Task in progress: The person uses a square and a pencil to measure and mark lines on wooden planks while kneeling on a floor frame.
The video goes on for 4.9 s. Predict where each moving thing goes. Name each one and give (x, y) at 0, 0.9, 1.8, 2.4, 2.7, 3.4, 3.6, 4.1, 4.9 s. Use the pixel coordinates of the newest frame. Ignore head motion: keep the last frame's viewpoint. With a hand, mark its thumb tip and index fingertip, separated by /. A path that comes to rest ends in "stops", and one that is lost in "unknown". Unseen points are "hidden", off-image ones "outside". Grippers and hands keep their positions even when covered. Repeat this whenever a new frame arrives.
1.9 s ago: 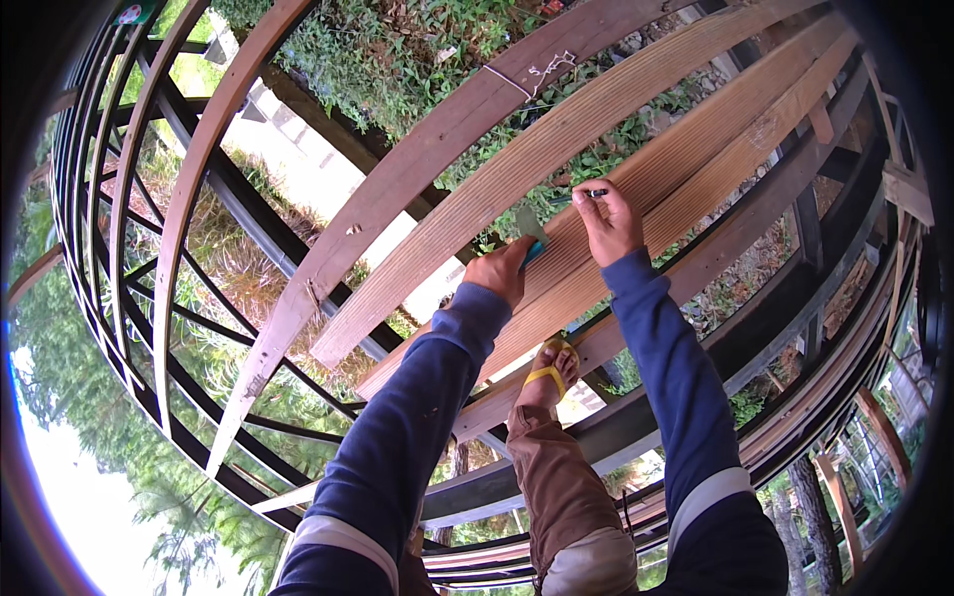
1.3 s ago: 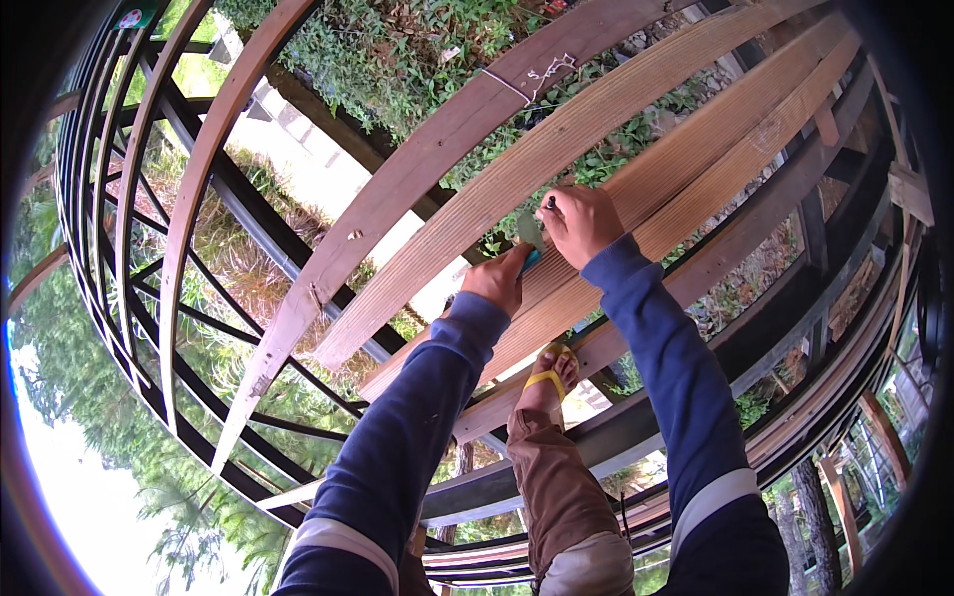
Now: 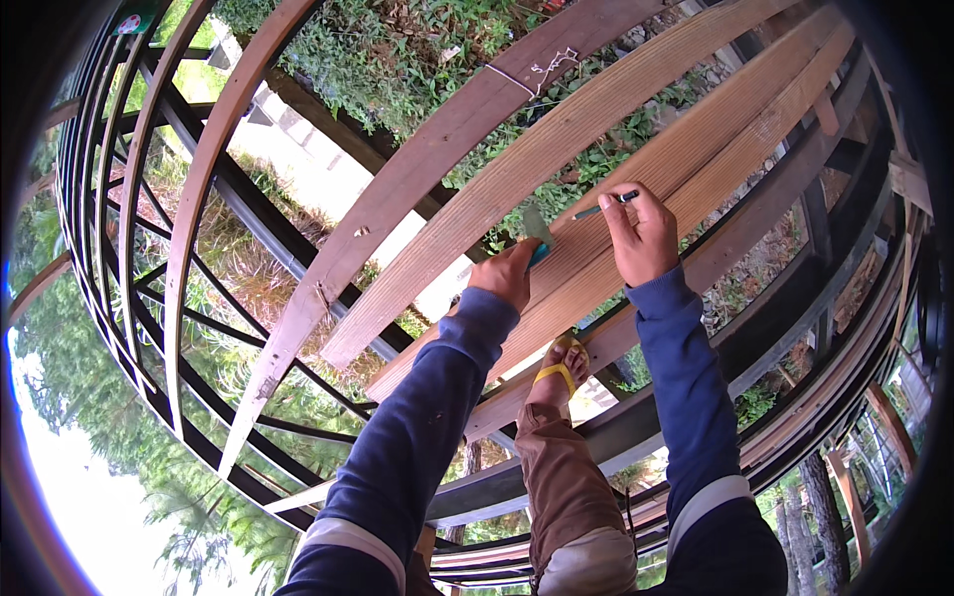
try square with teal handle: (540, 237) (415, 318) (563, 292) (569, 270) stops
dark pencil: (605, 204) (554, 309) (617, 326) (630, 284) (627, 258) (596, 235) stops
long grooved wooden plank: (678, 155) (628, 191) (600, 168) stops
left hand: (526, 266)/(536, 242) (390, 377)/(396, 366) (547, 324)/(557, 302) (560, 296)/(567, 273) stops
right hand: (608, 197)/(615, 198) (569, 286)/(554, 280) (634, 320)/(621, 312) (632, 283)/(630, 274) (621, 258)/(621, 254) (592, 241)/(596, 240) (589, 241)/(595, 242) stops

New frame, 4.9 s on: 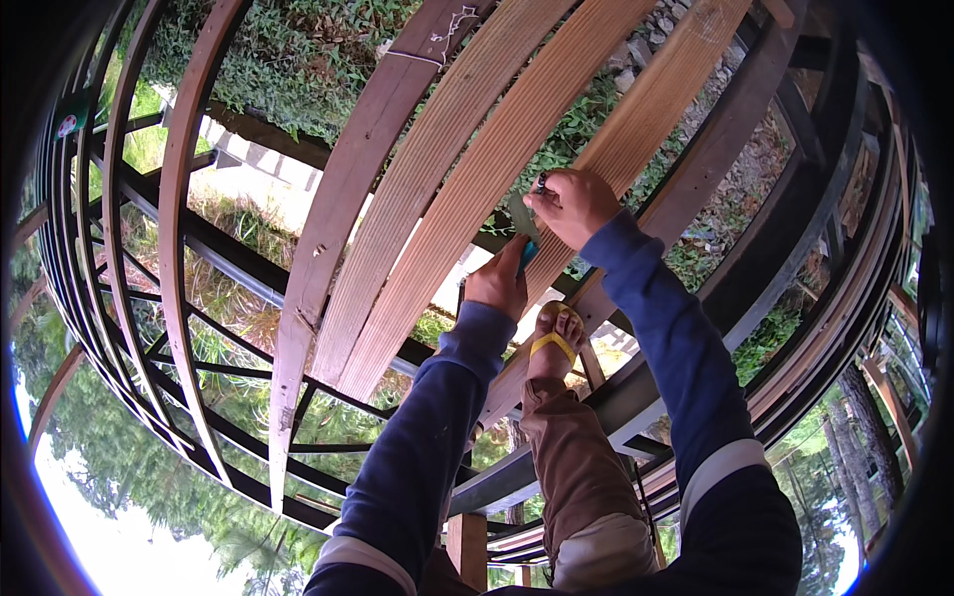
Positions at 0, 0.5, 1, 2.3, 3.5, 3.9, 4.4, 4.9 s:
try square with teal handle: (525, 229) (526, 232) (525, 232) (525, 232) (525, 233) (526, 235) (498, 297) (495, 522)
dark pencil: (540, 185) (541, 186) (542, 187) (540, 185) (530, 195) (532, 194) (625, 346) hidden
left hand: (519, 268)/(523, 238) (517, 266)/(523, 236) (517, 267)/(523, 238) (519, 268)/(522, 238) (518, 267)/(523, 238) (520, 267)/(524, 238) (491, 343)/(495, 318) (474, 574)/(482, 563)
right hand: (532, 200)/(552, 200) (531, 200)/(552, 202) (532, 200)/(551, 200) (531, 199)/(552, 201) (527, 202)/(548, 202) (529, 207)/(550, 203) (630, 360)/(627, 356) (624, 485)/(628, 481)

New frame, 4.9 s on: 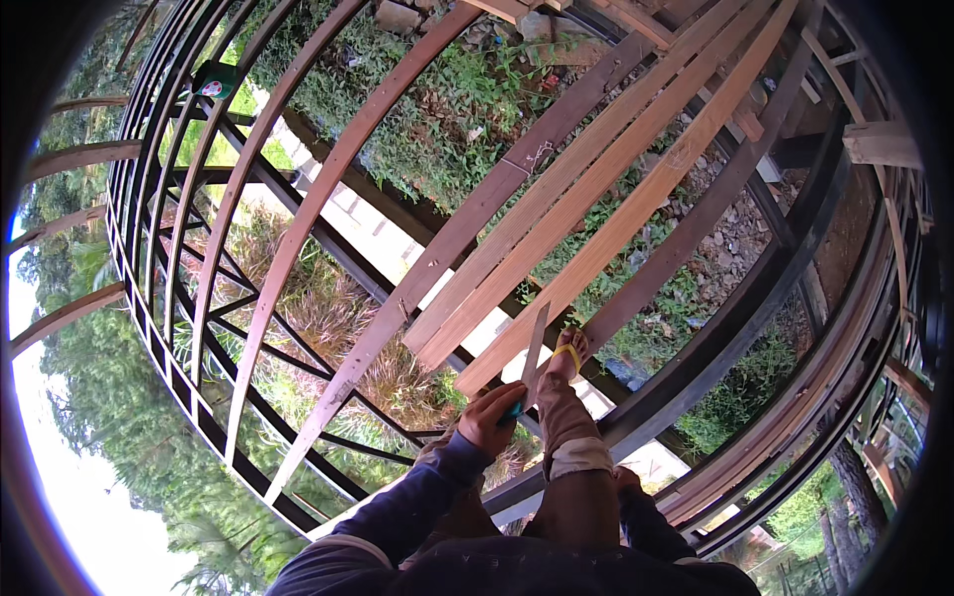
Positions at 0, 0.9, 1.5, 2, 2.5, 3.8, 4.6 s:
try square with teal handle: (531, 365) (583, 378) (459, 255) (494, 226) (501, 222) (503, 223) (387, 337)
dark pencil: hidden hidden (617, 389) (541, 312) (536, 254) (510, 200) hidden
left hand: (511, 415)/(521, 388) (566, 430)/(577, 397) (452, 274)/(456, 254) (490, 241)/(494, 231) (499, 237)/(503, 225) (498, 241)/(504, 228) (378, 340)/(380, 325)
right hand: (608, 474)/(612, 475) (686, 398)/(686, 395) (619, 391)/(618, 386) (541, 314)/(542, 309) (534, 251)/(537, 251) (504, 203)/(514, 206) (588, 492)/(594, 490)

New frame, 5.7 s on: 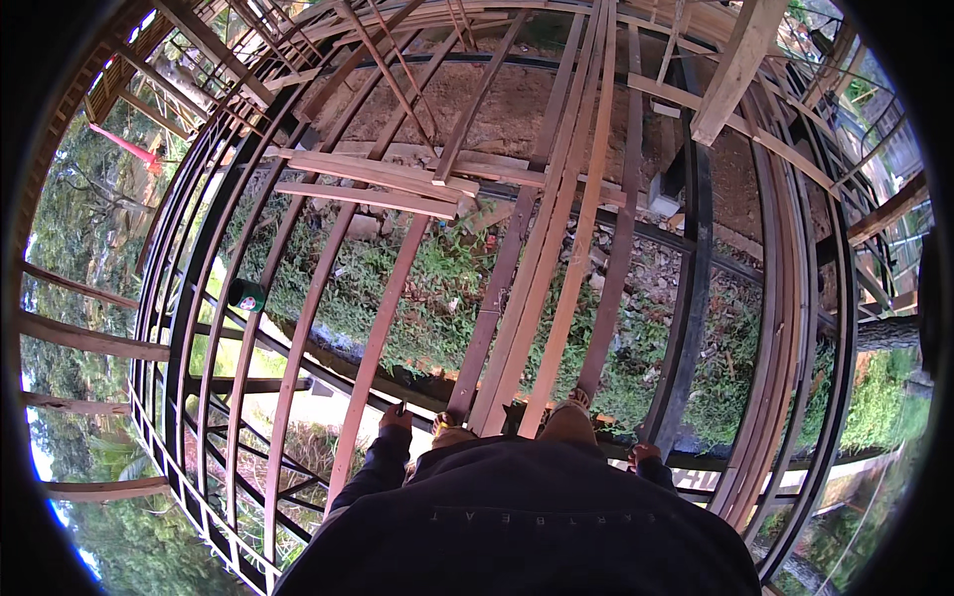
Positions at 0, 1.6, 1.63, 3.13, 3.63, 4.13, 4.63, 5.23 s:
try square with teal handle: (402, 408) (350, 375) (347, 374) (363, 223) (408, 177) (415, 161) (422, 144) (457, 83)
dark pencil: hidden (605, 334) (605, 330) hidden hidden hidden hidden (658, 123)
left hand: (402, 416)/(393, 409) (351, 378)/(347, 379) (348, 376)/(344, 378) (368, 226)/(365, 224) (414, 176)/(410, 176) (421, 161)/(416, 163) (426, 143)/(422, 147) (462, 81)/(457, 85)
right hand: (628, 445)/(624, 446) (608, 326)/(614, 315) (607, 324)/(613, 313) (589, 281)/(595, 281) (619, 216)/(624, 214) (614, 222)/(614, 223) (604, 171)/(604, 174) (657, 124)/(659, 123)

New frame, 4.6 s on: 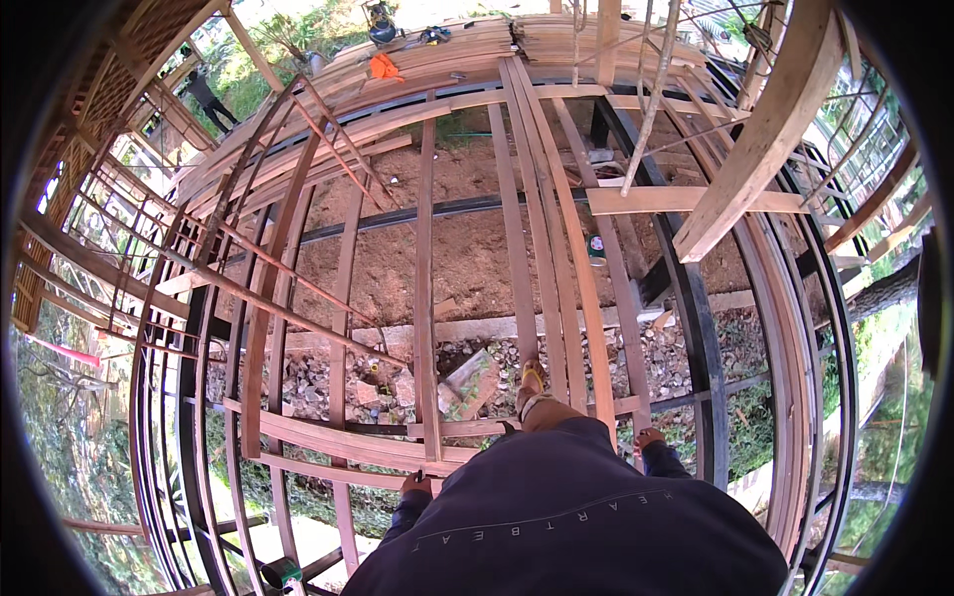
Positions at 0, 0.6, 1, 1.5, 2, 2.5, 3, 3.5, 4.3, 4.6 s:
try square with teal handle: (419, 477) (416, 367) (422, 315) (430, 257) (416, 235) (403, 217) (405, 220) (425, 182) hidden hidden
dark pencil: hidden (684, 338) (633, 241) (600, 207) hidden hidden hidden hidden hidden hidden
left hand: (426, 479)/(420, 475) (424, 365)/(416, 364) (439, 397)/(435, 402) (434, 258)/(429, 265) (440, 329)/(434, 337) (410, 217)/(409, 222) (409, 217)/(401, 225) (430, 180)/(423, 188) (439, 185)/(433, 196) (436, 162)/(429, 172)
right hand: (636, 436)/(634, 433) (684, 344)/(684, 335) (637, 247)/(638, 238) (596, 211)/(604, 205) (615, 244)/(614, 252) (578, 169)/(583, 175) (627, 142)/(629, 144) (593, 156)/(595, 157) (554, 134)/(555, 136) (552, 135)/(552, 138)

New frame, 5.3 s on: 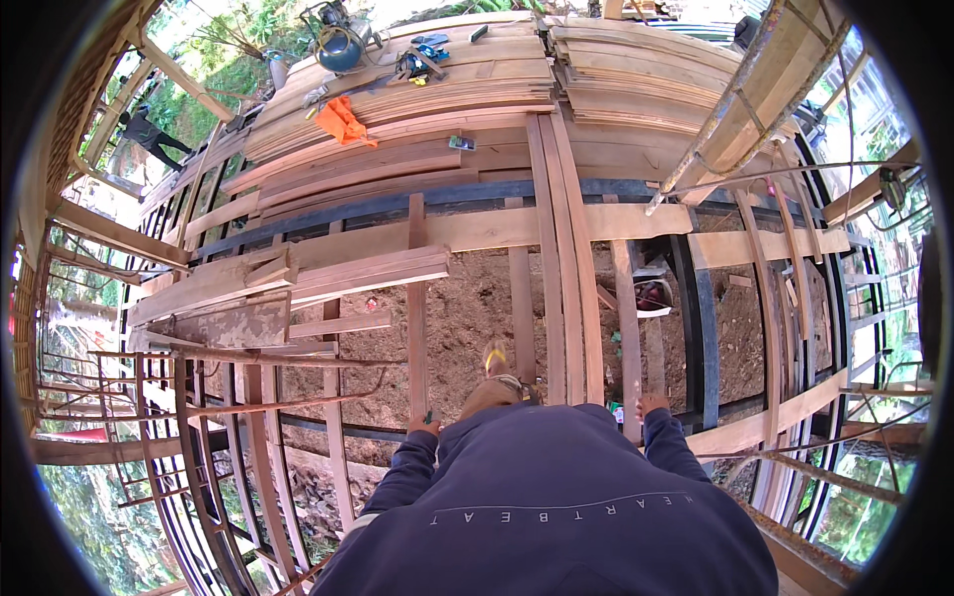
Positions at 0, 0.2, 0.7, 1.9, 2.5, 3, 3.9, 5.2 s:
try square with teal handle: (429, 417) (429, 412) (427, 286) (436, 144) (403, 116) (428, 114) (466, 166) (469, 163)
left hand: (435, 422)/(425, 422) (441, 414)/(430, 416) (434, 288)/(427, 291) (430, 154)/(436, 157) (405, 128)/(412, 132) (432, 114)/(437, 122) (466, 174)/(475, 177) (470, 180)/(479, 183)
right hand: (636, 397)/(633, 399) (628, 413)/(629, 416) (637, 292)/(635, 296) (542, 121)/(541, 123) (415, 95)/(414, 97) (474, 98)/(474, 99) (482, 102)/(484, 103) (476, 106)/(480, 108)

